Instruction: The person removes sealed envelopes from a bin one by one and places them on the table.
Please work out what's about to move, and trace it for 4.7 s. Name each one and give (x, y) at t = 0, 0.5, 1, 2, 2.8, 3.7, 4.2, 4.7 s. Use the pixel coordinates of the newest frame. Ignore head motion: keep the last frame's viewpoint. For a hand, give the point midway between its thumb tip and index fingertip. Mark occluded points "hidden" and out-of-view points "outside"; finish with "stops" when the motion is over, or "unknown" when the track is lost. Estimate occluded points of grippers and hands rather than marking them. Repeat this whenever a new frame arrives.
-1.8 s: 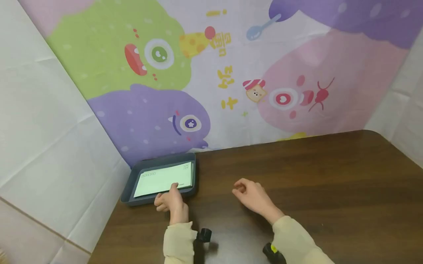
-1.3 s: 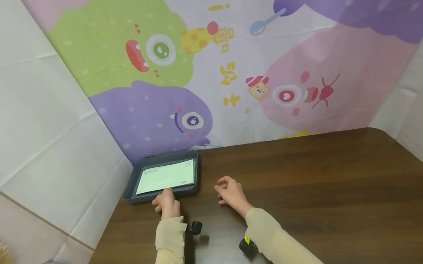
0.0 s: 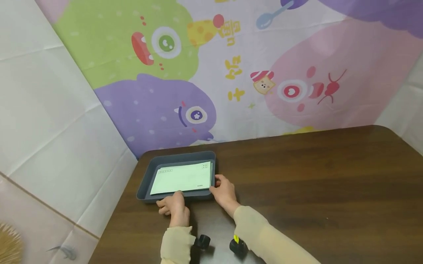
dark gray plastic tray: (178, 176) (181, 179) (185, 183) (191, 187) stops
pale green envelope: (182, 177) (185, 181) (189, 184) (193, 188) stops
left hand: (168, 197) (149, 200) (150, 199) (153, 198) stops
right hand: (211, 179) (214, 182) (219, 187) (225, 193) stops

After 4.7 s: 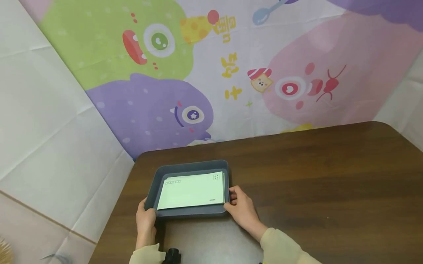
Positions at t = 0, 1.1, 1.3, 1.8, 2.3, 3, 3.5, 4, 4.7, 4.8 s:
dark gray plastic tray: (190, 189) (194, 196) (194, 197) (195, 200) (197, 202) (199, 204) stops
pale green envelope: (192, 190) (196, 196) (196, 197) (197, 200) (199, 202) (201, 205) stops
left hand: (151, 201) (151, 203) (152, 203) (153, 203) (155, 203) (158, 204) stops
right hand: (225, 194) (230, 202) (231, 203) (233, 206) (235, 209) (238, 211) (238, 209) (228, 198) stops

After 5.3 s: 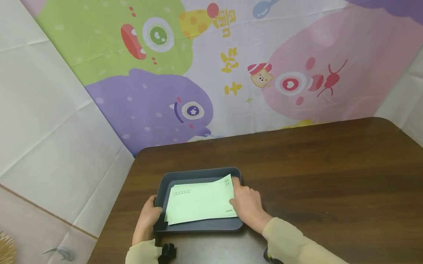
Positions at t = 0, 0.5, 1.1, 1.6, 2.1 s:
pale green envelope: (203, 201) (202, 199) (203, 188) (212, 175) (216, 162)
right hand: (229, 187) (231, 193) (232, 185) (237, 173) (243, 165)

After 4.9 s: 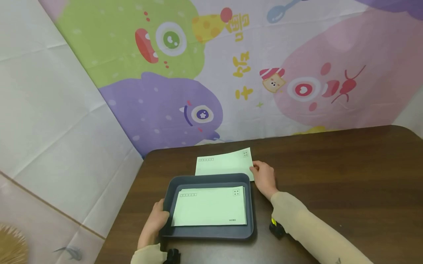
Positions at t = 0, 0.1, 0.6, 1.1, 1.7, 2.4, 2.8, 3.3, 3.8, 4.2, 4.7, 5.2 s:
right hand: (247, 163) (248, 163) (246, 166) (246, 168) (247, 168) (246, 168) (243, 165) (234, 190) (232, 199) (234, 198) (233, 188) (235, 191)

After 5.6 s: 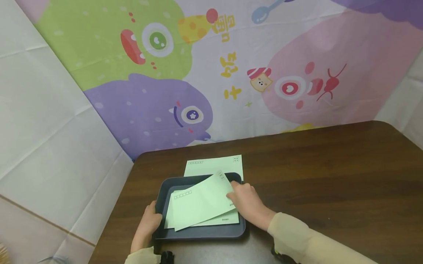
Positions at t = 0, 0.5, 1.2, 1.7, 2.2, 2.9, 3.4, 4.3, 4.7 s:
pale green envelope: (204, 202) (207, 202) (213, 185) (222, 167) (235, 158) (250, 150) (261, 148) (272, 148) (272, 146)
right hand: (227, 190) (228, 187) (235, 174) (245, 162) (255, 155) (268, 146) (279, 146) (291, 146) (291, 144)

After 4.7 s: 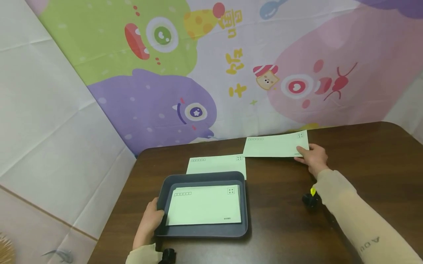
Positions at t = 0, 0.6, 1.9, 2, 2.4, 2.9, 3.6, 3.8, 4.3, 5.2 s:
right hand: (295, 144) (300, 146) (303, 147) (302, 148) (289, 151) (254, 175) (230, 193) (229, 195) (224, 199) (226, 194)

